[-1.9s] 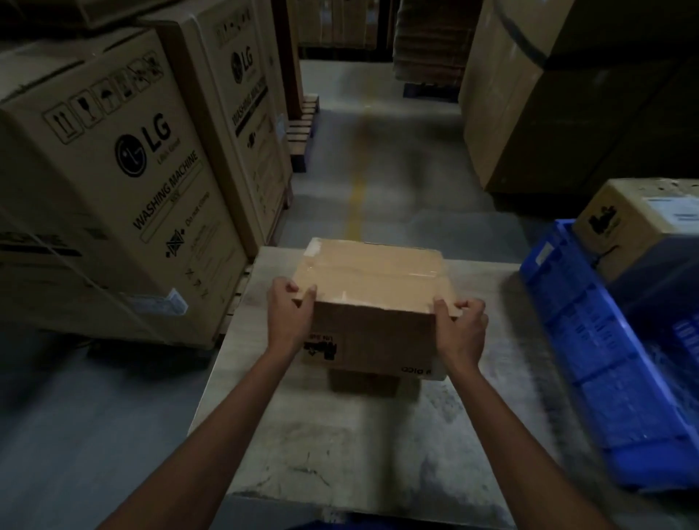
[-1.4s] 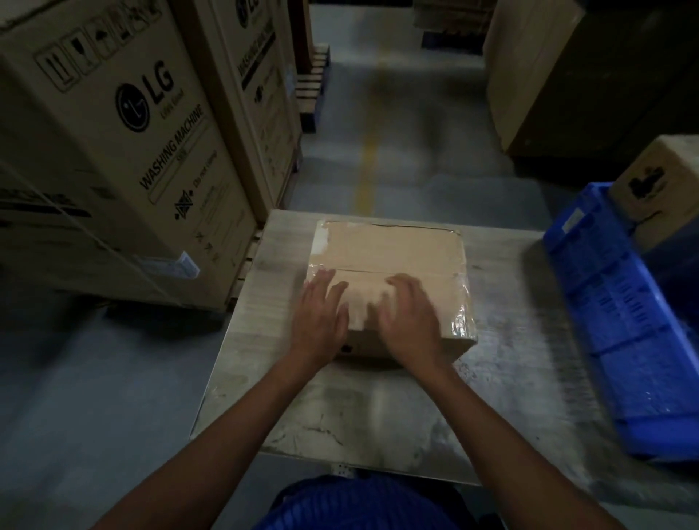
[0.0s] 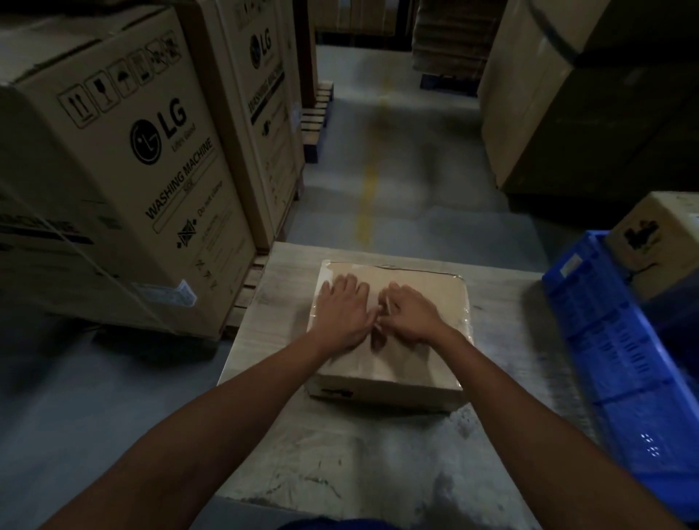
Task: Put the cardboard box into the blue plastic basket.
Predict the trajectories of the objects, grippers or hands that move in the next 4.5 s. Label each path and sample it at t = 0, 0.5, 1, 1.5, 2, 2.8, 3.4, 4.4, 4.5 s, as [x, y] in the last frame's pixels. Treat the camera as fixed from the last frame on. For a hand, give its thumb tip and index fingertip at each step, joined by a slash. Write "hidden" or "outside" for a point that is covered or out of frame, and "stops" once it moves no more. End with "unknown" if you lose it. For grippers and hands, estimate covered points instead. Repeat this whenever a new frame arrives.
brown cardboard box with a torn hole and barcode labels: [391, 332] [391, 332] [391, 332] [395, 335] [397, 299] [396, 313] [396, 313] [410, 298] [406, 324]
left hand: [375, 303]/[362, 291] [414, 315]/[413, 294] [424, 350]/[424, 323] [351, 286]/[324, 274] [305, 244]/[310, 259] [382, 301]/[383, 275] [372, 281]/[350, 255] [348, 265]/[322, 262] [337, 231]/[329, 236]
right hand: [376, 315]/[381, 292] [416, 319]/[422, 295] [431, 345]/[434, 326] [456, 317]/[471, 306] [481, 273]/[488, 289] [387, 309]/[389, 299] [418, 305]/[418, 294] [453, 251]/[461, 224] [460, 257]/[450, 239]

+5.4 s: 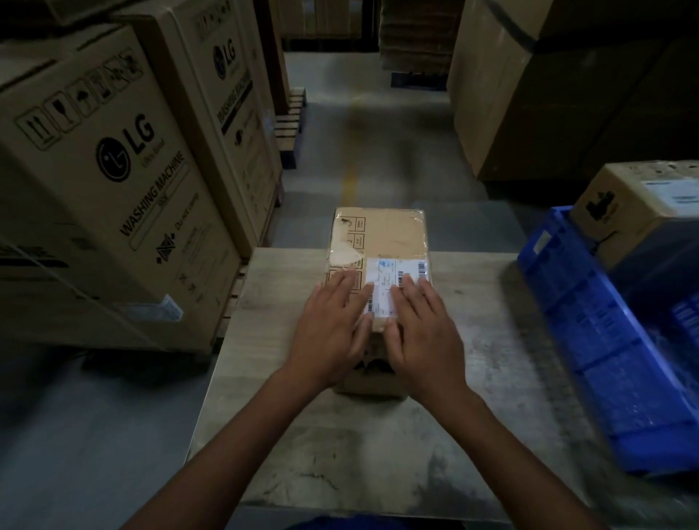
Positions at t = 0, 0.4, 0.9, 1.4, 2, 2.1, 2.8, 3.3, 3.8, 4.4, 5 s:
brown cardboard box with a torn hole and barcode labels: [378, 297] [378, 297] [378, 297] [380, 301] [384, 314] [385, 322] [378, 319] [378, 304] stops
left hand: [369, 313]/[367, 280] [376, 276]/[374, 264] [377, 246]/[372, 230] [340, 223]/[341, 241] [307, 269]/[335, 281] [316, 290]/[341, 303] [324, 260]/[364, 275] [334, 282]/[356, 286] [374, 304]/[366, 277] [382, 282]/[373, 249] [381, 255]/[371, 225]
right hand: [391, 317]/[395, 290] [391, 278]/[398, 262] [384, 260]/[389, 250] [405, 243]/[416, 255] [430, 289]/[413, 298] [427, 319]/[413, 329] [444, 274]/[403, 293] [433, 297]/[407, 300] [389, 307]/[394, 285] [386, 277]/[395, 243] [387, 258]/[397, 234]

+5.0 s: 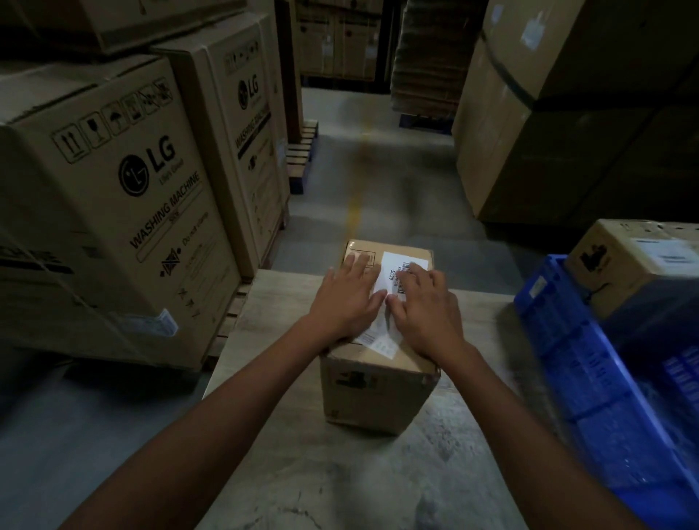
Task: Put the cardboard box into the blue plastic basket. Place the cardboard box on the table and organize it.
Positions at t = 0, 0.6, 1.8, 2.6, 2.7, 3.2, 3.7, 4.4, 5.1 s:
brown cardboard box with a torn hole and barcode labels: [381, 335] [386, 337] [454, 323] [567, 319] [620, 312] outside outside outside outside
left hand: [384, 289]/[376, 259] [366, 296]/[348, 262] [433, 298]/[412, 284] [527, 227]/[503, 248] [583, 213]/[542, 234] outside outside outside outside
right hand: [389, 291]/[400, 270] [401, 290]/[433, 265] [490, 298]/[520, 289] [683, 278]/[686, 278] outside outside outside outside outside

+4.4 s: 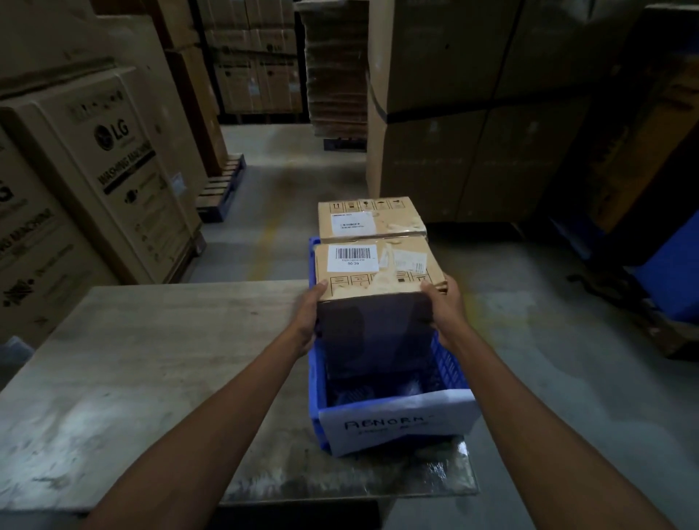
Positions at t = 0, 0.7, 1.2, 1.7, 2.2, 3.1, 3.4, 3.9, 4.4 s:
cardboard box with pale peeled patches: hidden outside outside outside outside outside outside [54, 485] [113, 398]
left hand: [329, 282]/[345, 289] [411, 278]/[409, 250] outside outside outside outside outside outside [31, 430]/[20, 435]
right hand: [422, 284]/[431, 276] [454, 323]/[488, 304] outside outside outside outside outside [136, 467]/[194, 412] [147, 434]/[186, 397]

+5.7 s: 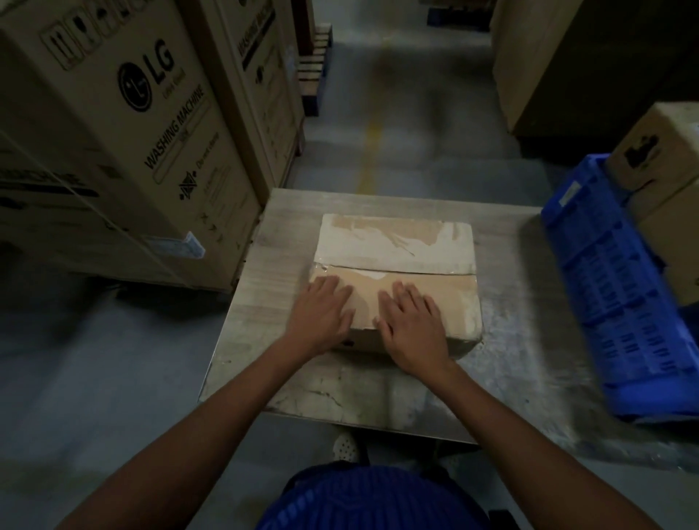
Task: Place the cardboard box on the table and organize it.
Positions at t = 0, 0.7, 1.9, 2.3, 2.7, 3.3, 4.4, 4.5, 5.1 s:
cardboard box with pale peeled patches: [395, 282] [395, 282] [395, 282] [395, 282] [395, 282] [392, 282] [389, 253] stops
left hand: [352, 310]/[346, 292] [358, 287]/[350, 254] [415, 263]/[414, 236] [427, 285]/[429, 257] [420, 304]/[429, 275] [343, 241]/[316, 227] [326, 230]/[312, 216] [344, 236]/[336, 217] [357, 226]/[352, 202]
right hand: [379, 316]/[384, 293] [362, 290]/[375, 258] [413, 267]/[433, 234] [432, 286]/[441, 262] [428, 304]/[437, 276] [425, 272]/[467, 245] [438, 249]/[477, 233] [403, 243]/[424, 217] [369, 235]/[374, 231]

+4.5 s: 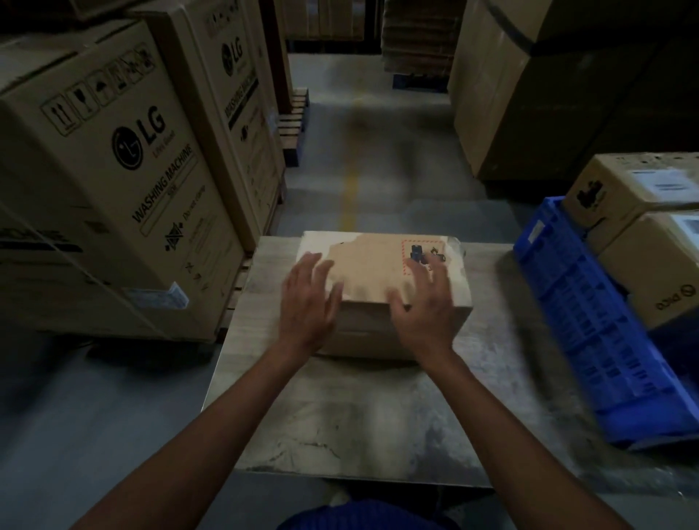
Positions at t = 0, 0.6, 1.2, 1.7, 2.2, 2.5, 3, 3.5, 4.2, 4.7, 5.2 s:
cardboard box with pale peeled patches: [381, 294] [381, 294] [381, 294] [381, 294] [381, 294] [381, 294] [381, 294] [381, 294] [390, 287] [378, 311] [381, 315]
left hand: [337, 281]/[328, 263] [348, 271]/[342, 247] [374, 263]/[370, 244] [395, 267]/[396, 248] [399, 290]/[404, 276] [400, 287]/[396, 267] [363, 270]/[355, 243] [339, 246]/[313, 231] [323, 248]/[313, 263] [320, 331]/[312, 322] [347, 320]/[343, 295]
right hand: [393, 285]/[411, 259] [360, 278]/[364, 274] [383, 274]/[386, 269] [404, 270]/[425, 245] [404, 293]/[412, 282] [409, 285]/[416, 278] [377, 284]/[378, 250] [408, 268]/[442, 236] [461, 256]/[478, 258] [411, 338]/[433, 322] [346, 333]/[363, 299]

